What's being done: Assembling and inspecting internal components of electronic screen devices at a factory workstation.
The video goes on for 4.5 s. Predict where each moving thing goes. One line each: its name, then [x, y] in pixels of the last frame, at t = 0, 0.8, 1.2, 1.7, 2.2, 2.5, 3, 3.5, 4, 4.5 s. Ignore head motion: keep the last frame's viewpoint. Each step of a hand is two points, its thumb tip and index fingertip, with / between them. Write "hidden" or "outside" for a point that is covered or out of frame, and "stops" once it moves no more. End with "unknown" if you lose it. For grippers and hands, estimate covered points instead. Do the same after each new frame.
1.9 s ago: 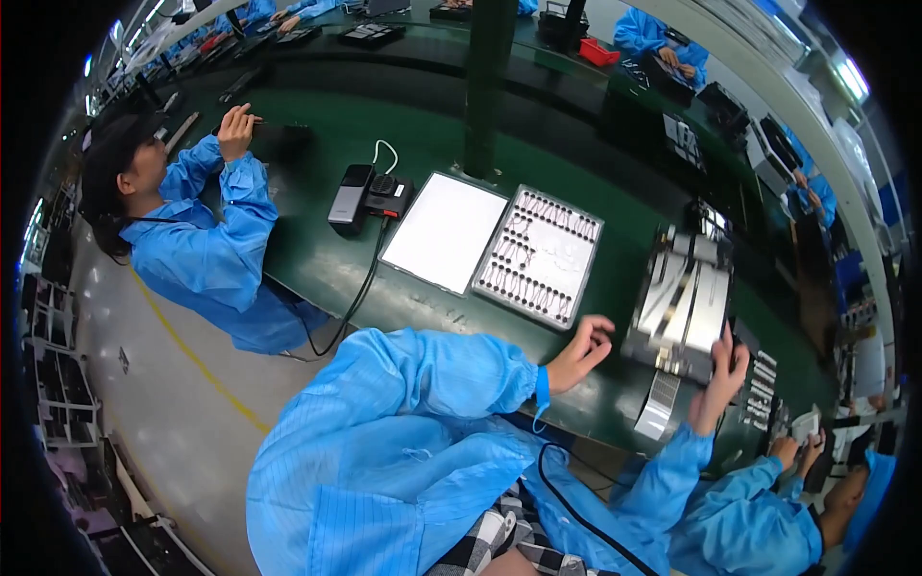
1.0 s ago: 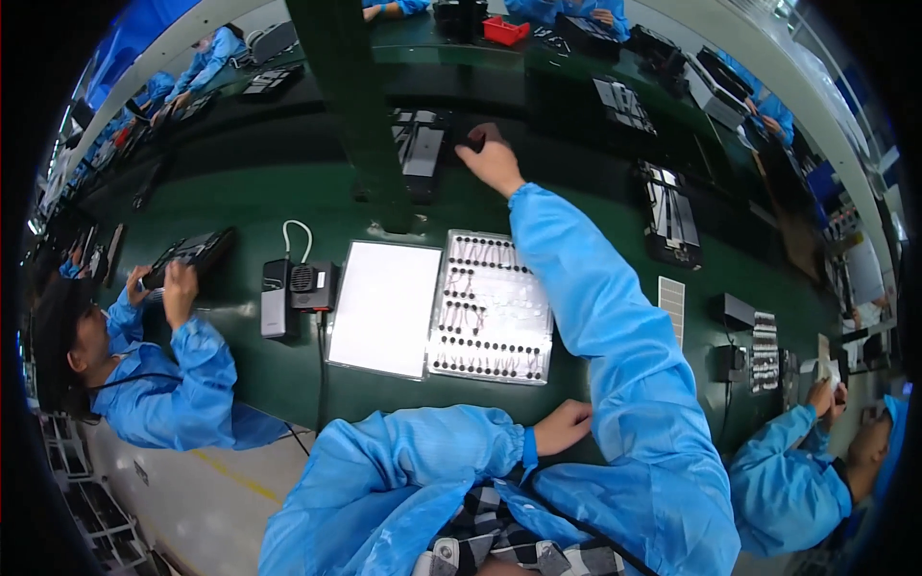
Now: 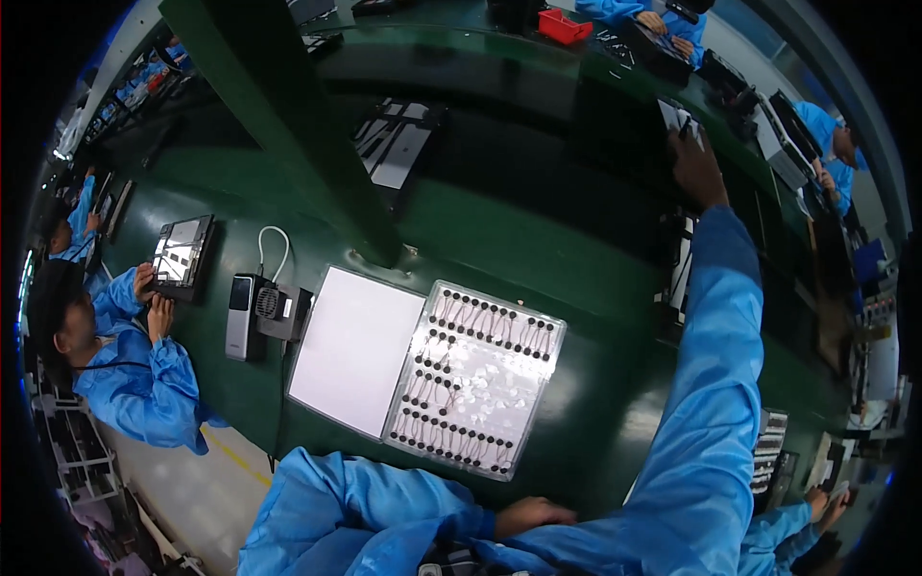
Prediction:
black and silver screen assembly: [681, 127] [700, 459] [597, 526] [585, 498] [594, 481] [594, 481] [594, 481] [594, 481] [596, 504] [575, 526]
long white sheet of adhesive strips: [658, 471] [658, 471] [658, 471] [658, 471] [658, 471] [658, 471] [637, 506] [646, 508] [658, 507] [651, 487]
black tweezers: hidden hidden [705, 524] [628, 506] [685, 496] [674, 511] [640, 526] [647, 530] [661, 525] [651, 498]
left hand: [561, 537]/[564, 536] [572, 456]/[602, 466] [554, 512]/[570, 462] [544, 478]/[540, 423] [594, 530]/[615, 524] [602, 519]/[620, 506] [599, 532]/[631, 509] [612, 522]/[618, 513] [604, 504]/[621, 482] [604, 506]/[622, 503]
right hand: [680, 152]/[675, 132] [779, 463]/[785, 452] [696, 511]/[714, 498] [603, 507]/[624, 491] [688, 492]/[679, 480] [669, 507]/[674, 493] [618, 529]/[639, 513] [626, 526]/[641, 522] [644, 522]/[658, 517] [633, 490]/[650, 477]

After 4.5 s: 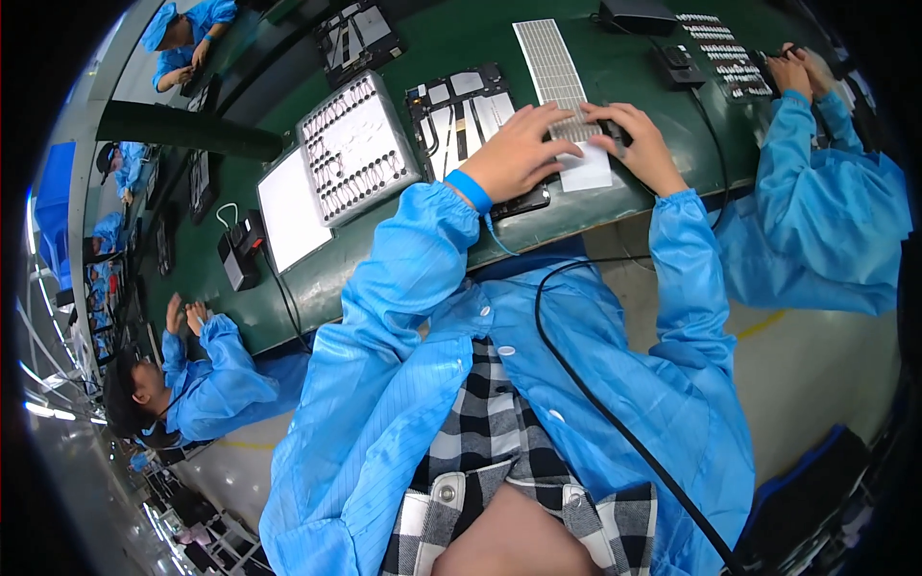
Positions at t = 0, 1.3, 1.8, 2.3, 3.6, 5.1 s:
long white sheet of adhesive strips: [562, 101] [556, 99] [538, 92] [538, 92] [551, 99] [545, 97]
black tweezers: [615, 132] [652, 113] [547, 70] [459, 75] [629, 115] [508, 60]
left hand: [560, 162]/[573, 145] [574, 164]/[598, 152] [432, 115]/[428, 92] [427, 127]/[415, 97] [565, 180]/[583, 154] [456, 107]/[459, 92]
right hand: [588, 137]/[588, 114] [641, 107]/[634, 105] [521, 65]/[517, 72] [440, 73]/[449, 83] [617, 110]/[613, 111] [492, 54]/[495, 63]

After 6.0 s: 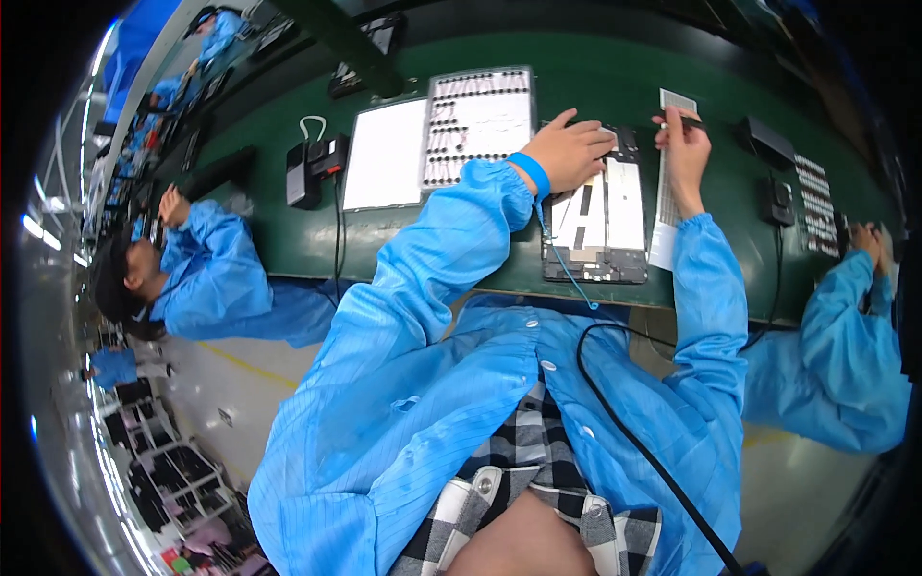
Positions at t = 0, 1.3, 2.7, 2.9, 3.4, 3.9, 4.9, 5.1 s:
black tweezers: [683, 121] [508, 113] [516, 116] [514, 117] [512, 119] [515, 121] [643, 138] [676, 147]
small round wired component: hidden [468, 132] [478, 131] [477, 131] [477, 132] [481, 132] [631, 128] [633, 140]
left hand: [602, 164]/[611, 143] [475, 136]/[463, 136] [474, 137]/[470, 133] [473, 135]/[469, 132] [475, 137]/[470, 136] [467, 137]/[462, 137] [624, 135]/[624, 122] [626, 140]/[627, 127]
right hand: [669, 109]/[663, 106] [481, 123]/[485, 113] [489, 126]/[490, 114] [489, 126]/[490, 116] [490, 128]/[489, 119] [492, 128]/[491, 118] [644, 129]/[640, 117] [650, 136]/[649, 129]

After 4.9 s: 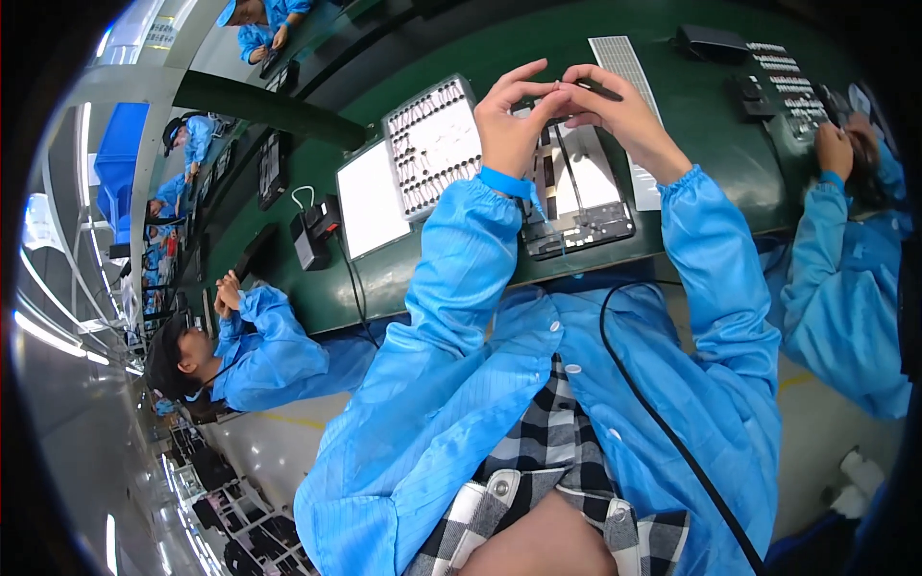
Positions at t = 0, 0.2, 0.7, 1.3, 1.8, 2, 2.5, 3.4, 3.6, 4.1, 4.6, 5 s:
black and silver screen assembly: [571, 181] [571, 181] [571, 181] [571, 181] [571, 181] [568, 167] [566, 103] [387, 70] stops
black tweezers: [579, 94] [613, 87] [608, 98] [594, 99] [612, 121] [619, 170] [657, 87] hidden hidden hidden hidden hidden
small round wired component: [560, 89] [569, 100] [579, 105] [571, 109] [571, 104] hidden hidden hidden hidden hidden hidden hidden
left hand: [557, 99]/[552, 87] [563, 102]/[558, 90] [579, 117]/[573, 115] [574, 115]/[566, 113] [562, 113]/[555, 103] [559, 161]/[546, 127] [559, 170]/[549, 142] [606, 234]/[607, 246] [636, 234]/[636, 246] [652, 224]/[651, 227] [663, 236]/[668, 236] [634, 189]/[641, 193]
right hand: [570, 84]/[566, 75] [581, 89]/[581, 82] [587, 98]/[590, 86] [577, 105]/[579, 85] [594, 121]/[601, 108] [607, 163]/[616, 156] [629, 90]/[649, 75] outside outside outside outside outside

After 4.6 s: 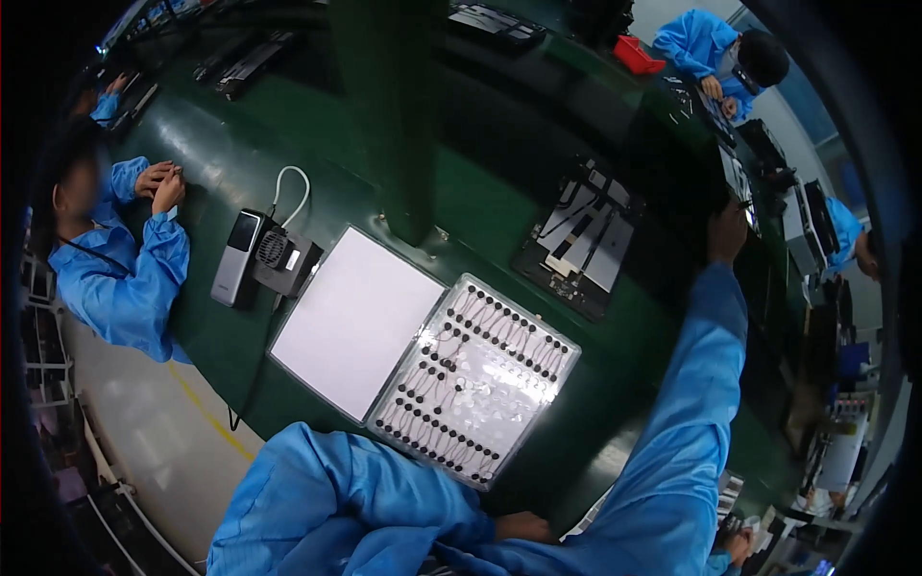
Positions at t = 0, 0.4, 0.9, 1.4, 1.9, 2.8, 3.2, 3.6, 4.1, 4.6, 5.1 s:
stack of screen assemblies: [738, 184] [786, 295] outside [569, 466] [576, 464] [570, 487] stops
long white sheet of adhesive strips: [595, 511] [595, 511] [595, 511] [635, 503] [635, 496] [629, 496] [633, 486] [629, 496] [631, 489] [661, 448] [661, 448]
black tweezers: hidden hidden hidden hidden [671, 467] [670, 472] [683, 464] [660, 517] [653, 519] [669, 519] [659, 388]
left hand: [542, 556]/[544, 551] [559, 524]/[560, 532] [564, 508]/[545, 529] [539, 480]/[544, 415] [542, 471]/[555, 419] [606, 495]/[595, 480] [594, 538]/[603, 515] [594, 535]/[595, 514] [594, 534]/[594, 516] [606, 526]/[621, 510] [563, 428]/[584, 402]
right hand: [720, 208]/[734, 190] [767, 303]/[799, 280] outside/[710, 560] [628, 467]/[656, 439] [669, 453]/[682, 439] [679, 463]/[684, 456] [676, 455]/[680, 449] [656, 510]/[652, 502] [651, 512]/[646, 506] [673, 515]/[671, 504] [652, 388]/[639, 373]

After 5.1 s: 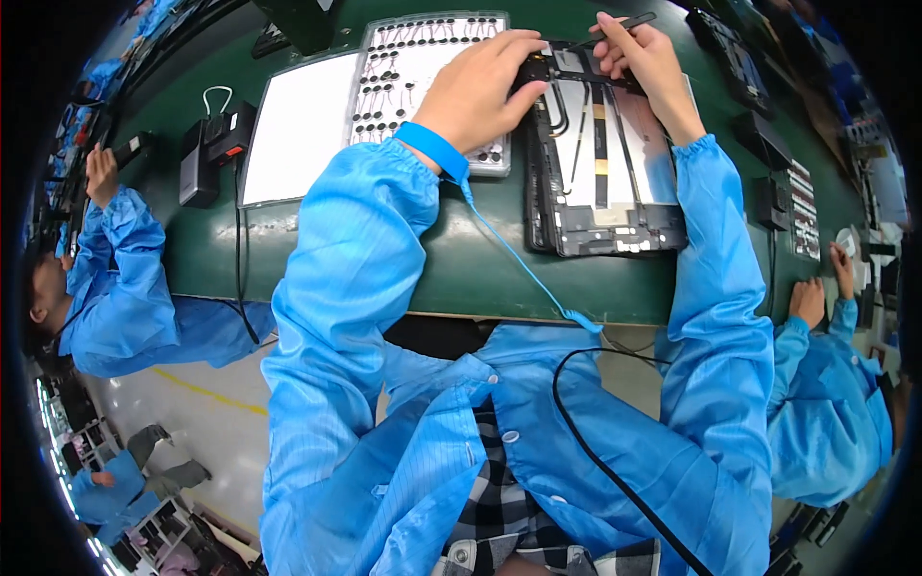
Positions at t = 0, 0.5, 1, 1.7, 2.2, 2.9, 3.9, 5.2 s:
long white sheet of adhesive strips: [689, 108] [689, 108] [689, 108] [677, 170] [685, 165] [682, 160] [682, 160] hidden
black tweezers: [619, 27] [590, 39] [634, 25] [739, 224] [742, 223] [653, 48] [672, 39] hidden
left hand: [543, 87]/[539, 47] [539, 82]/[549, 59] [547, 81]/[562, 66] [689, 260]/[674, 234] [687, 257]/[675, 233] [592, 76]/[584, 45] [599, 90]/[604, 66] [367, 42]/[371, 26]
right hand: [607, 22]/[594, 32] [591, 18]/[586, 41] [607, 10]/[598, 34] [741, 212]/[725, 210] [749, 214]/[733, 209] [647, 38]/[633, 46] [662, 31]/[645, 27] [423, 58]/[409, 46]

